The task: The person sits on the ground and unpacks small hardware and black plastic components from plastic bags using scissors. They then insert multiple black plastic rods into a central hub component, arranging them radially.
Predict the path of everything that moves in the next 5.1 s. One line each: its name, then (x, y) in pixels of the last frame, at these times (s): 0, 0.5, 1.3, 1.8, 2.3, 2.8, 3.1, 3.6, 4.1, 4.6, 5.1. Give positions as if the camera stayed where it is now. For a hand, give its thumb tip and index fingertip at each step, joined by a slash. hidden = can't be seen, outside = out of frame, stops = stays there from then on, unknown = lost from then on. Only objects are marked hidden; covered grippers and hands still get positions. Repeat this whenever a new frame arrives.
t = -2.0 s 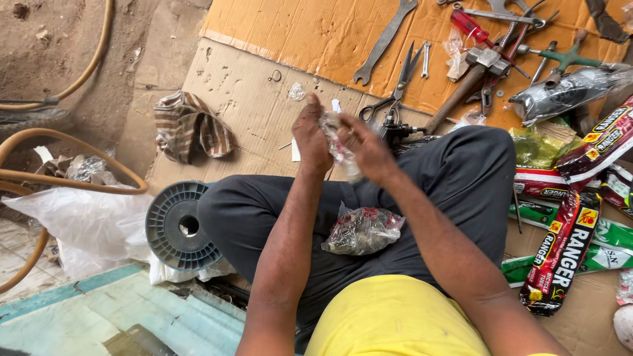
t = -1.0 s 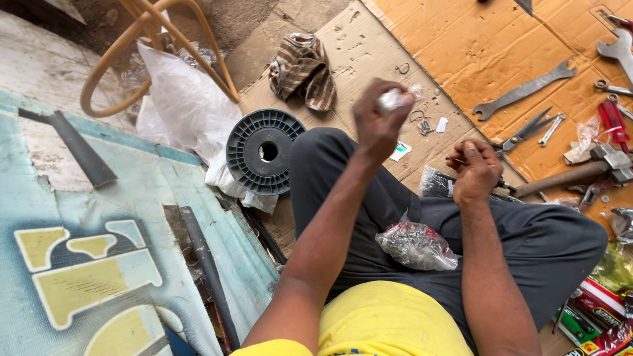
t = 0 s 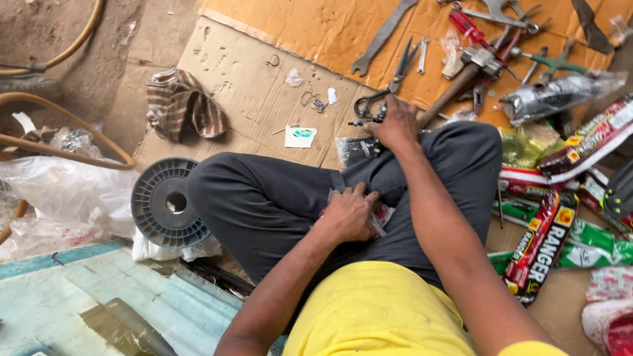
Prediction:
clear plastic bag with red print: (374, 216) (369, 174) (345, 98) (345, 105) (337, 108) (340, 97) (334, 85) (334, 75) (334, 81) (330, 66) (319, 76)
metal scissors: (393, 88) (393, 88) (393, 88) (393, 88) (393, 88) (393, 88) (393, 88) (393, 73) (381, 97) (341, 133) (315, 116)
black bicycle hub: (374, 121) (370, 108) (428, 62) stops
left hand: (373, 236)/(374, 191) (365, 182)/(353, 156) (328, 78)/(335, 79) (332, 77)/(327, 72) (317, 70)/(324, 88) (339, 88)/(322, 88) (321, 88)/(318, 98) (315, 79)/(298, 68) (306, 83)/(307, 75) (329, 32)/(317, 40) (302, 50)/(297, 65)
right hand: (367, 125)/(390, 95) (366, 122)/(384, 82) (349, 90)/(342, 81) (352, 92)/(345, 89) (360, 85)/(360, 82) (337, 99)/(344, 90) (370, 84)/(369, 78) (368, 93)/(380, 71) (371, 91)/(380, 84) (378, 148)/(338, 151) (347, 118)/(302, 120)

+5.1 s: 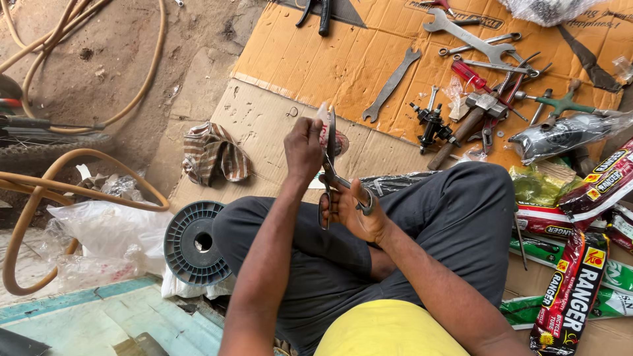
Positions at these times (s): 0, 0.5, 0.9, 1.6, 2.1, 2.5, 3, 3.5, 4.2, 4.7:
clear plastic bag with red print: (333, 138) (333, 143) (326, 135) (320, 131) (374, 148) (367, 144) (367, 144) (368, 154) (407, 141) (408, 209)
metal scissors: (330, 176) (332, 193) (340, 203) (339, 203) (374, 180) (418, 108) (405, 103) (396, 101) stops
black bicycle hub: hidden hidden hidden hidden hidden hidden hidden hidden (370, 165) (368, 136)
left hand: (318, 116)/(314, 128) (320, 122)/(317, 132) (310, 118)/(309, 130) (309, 113)/(307, 123) (363, 139)/(360, 145) (333, 143)/(325, 146) (334, 141)/(336, 141) (356, 151)/(351, 152) (360, 137)/(356, 132) (349, 153)/(354, 131)
right hand: (360, 179)/(318, 179) (357, 205)/(320, 201) (366, 206)/(326, 212) (368, 206)/(327, 210) (401, 186)/(363, 180) (389, 125)/(422, 101) (396, 135)/(399, 135) (364, 131)/(367, 131) (445, 110)/(449, 108) (391, 184)/(386, 178)

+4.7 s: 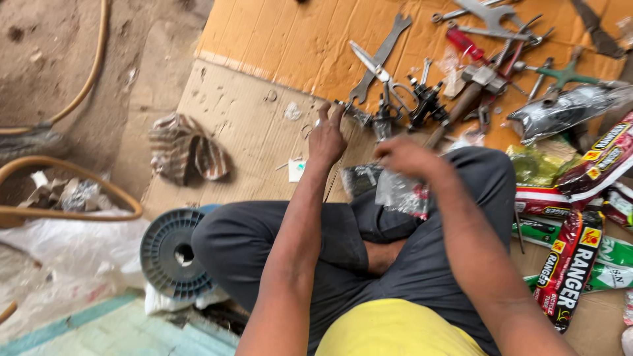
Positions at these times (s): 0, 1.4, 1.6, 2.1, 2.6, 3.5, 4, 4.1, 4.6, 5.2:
clear plastic bag with red print: (402, 193) (337, 190) (337, 190) (337, 190) (337, 190) (337, 190) (328, 180) (325, 178) (341, 127) (275, 119)
black bicycle hub: (383, 121) (344, 148) (344, 148) (348, 149) (370, 150) (379, 136) (385, 126) stops
black bicycle hub: (354, 114) hidden hidden hidden hidden (322, 145) (322, 145) (322, 145) (323, 142) (324, 139)
small clear plastic wrapper: hidden hidden hidden hidden (377, 151) (370, 130) (269, 133) (273, 128) (324, 130) (260, 133)
left hand: (336, 133)/(339, 109) (326, 133)/(331, 142) (326, 132)/(325, 140) (331, 136)/(328, 143) (331, 136)/(327, 143) (363, 152)/(356, 128) (261, 114)/(277, 140) (277, 116)/(286, 139) (343, 132)/(344, 137) (286, 117)/(291, 125)
right hand: (381, 163)/(376, 157) (352, 150)/(357, 145) (355, 140)/(362, 138) (358, 153)/(360, 148) (378, 147)/(378, 145) (386, 137)/(387, 134) (341, 183)/(340, 159) (340, 184)/(336, 173) (353, 141)/(352, 132) (331, 153)/(330, 149)

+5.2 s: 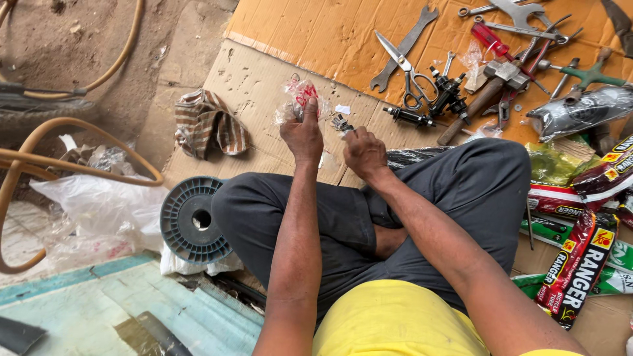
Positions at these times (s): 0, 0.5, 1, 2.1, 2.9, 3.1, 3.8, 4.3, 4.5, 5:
clear plastic bag with red print: (303, 99) (350, 101) (343, 111) (125, 180) (114, 237) stops
black bicycle hub: (345, 128) (393, 125) hidden (387, 126) stops
bundle of black spokes: (405, 157) (405, 157) (405, 157) (405, 157) (353, 168) (368, 167) (376, 113) (331, 67) (319, 82) (299, 100)
long clear plastic sleeve: (402, 157) (402, 157) (402, 157) (402, 157) (379, 168) (379, 167) (382, 125) (343, 102) (344, 104) (335, 104)
small clear plastic wrapper: (285, 114) (329, 109) (316, 107) hidden hidden hidden hidden hidden hidden hidden
small clear plastic wrapper: (347, 132) (411, 118) (371, 114) hidden hidden hidden hidden hidden hidden hidden
left hand: (312, 99)/(316, 108) (362, 108)/(357, 122) (357, 119)/(356, 114) (140, 176)/(121, 169) (142, 175)/(134, 172) (245, 100)/(239, 96) (401, 149)/(397, 129) (367, 110)/(356, 104) (364, 105)/(356, 106) (350, 101)/(350, 108)
right hand: (350, 142)/(350, 138) (417, 109)/(417, 110) (369, 127)/(371, 111) (349, 128)/(351, 113) (383, 165)/(377, 148) (381, 175)/(380, 156) (391, 117)/(390, 113) (393, 119)/(393, 107) (383, 128)/(384, 114) (355, 151)/(361, 136)

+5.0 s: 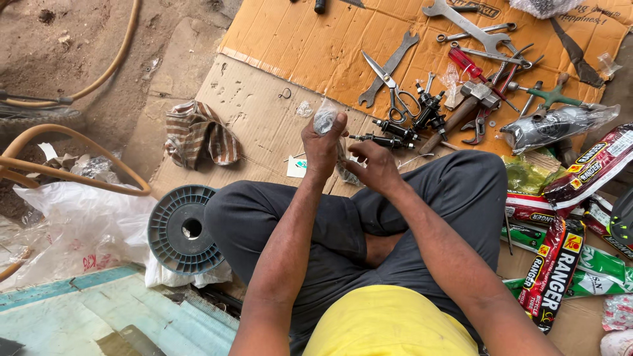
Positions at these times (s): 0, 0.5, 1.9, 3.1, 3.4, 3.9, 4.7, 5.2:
bundle of black spokes: (325, 125) (351, 136) (340, 142) (375, 143) (349, 142) (364, 148) (342, 124) (362, 155)
long clear plastic sleeve: (325, 118) (353, 129) (340, 139) (377, 142) (354, 140) (366, 145) (341, 136) (359, 163)
small clear packet of metal spoke nipples: (349, 170) (371, 167) (371, 167) (371, 167) (371, 167) (371, 167) (371, 167) hidden
left hand: (343, 117)/(342, 123) (372, 136)/(364, 131) (362, 134)/(357, 138) (357, 156)/(362, 129) (360, 140)/(353, 134) (370, 144)/(362, 142) (351, 139)/(346, 137) (370, 158)/(363, 149)
right hand: (345, 165)/(351, 151) (359, 151)/(366, 113) (383, 143)/(384, 136) (377, 154)/(381, 130) (358, 132)/(356, 120) (365, 114)/(365, 111) (368, 151)/(366, 144) (339, 174)/(355, 132)

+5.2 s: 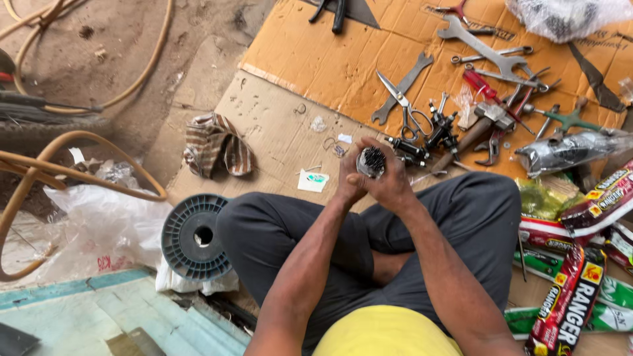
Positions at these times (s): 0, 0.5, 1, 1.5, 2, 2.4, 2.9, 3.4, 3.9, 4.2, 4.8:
bundle of black spokes: (372, 160) (378, 150) (389, 137) (355, 142) (373, 136) (367, 141) (365, 136) (366, 140) (383, 148) (406, 159) (390, 156)
long clear plastic sleeve: (369, 168) (374, 161) (382, 149) (369, 162) (369, 151) (364, 155) (363, 149) (364, 154) (371, 165) (377, 173) (313, 142)
left hand: (380, 163)/(373, 155) (378, 163)/(377, 148) (374, 159)/(366, 127) (375, 151)/(366, 130) (379, 154)/(371, 140) (379, 151)/(370, 142) (379, 148)/(371, 141) (381, 145)/(370, 141) (383, 165)/(377, 152) (384, 179)/(382, 162) (315, 104)/(316, 111)
right hand: (349, 178)/(365, 137) (353, 162)/(357, 156) (362, 154)/(362, 151) (360, 163)/(364, 149) (363, 158)/(373, 153) (366, 161)/(371, 164) (366, 156)/(373, 151) (367, 165)/(372, 164) (367, 172)/(380, 138) (381, 155)/(386, 155) (375, 143)/(379, 143)

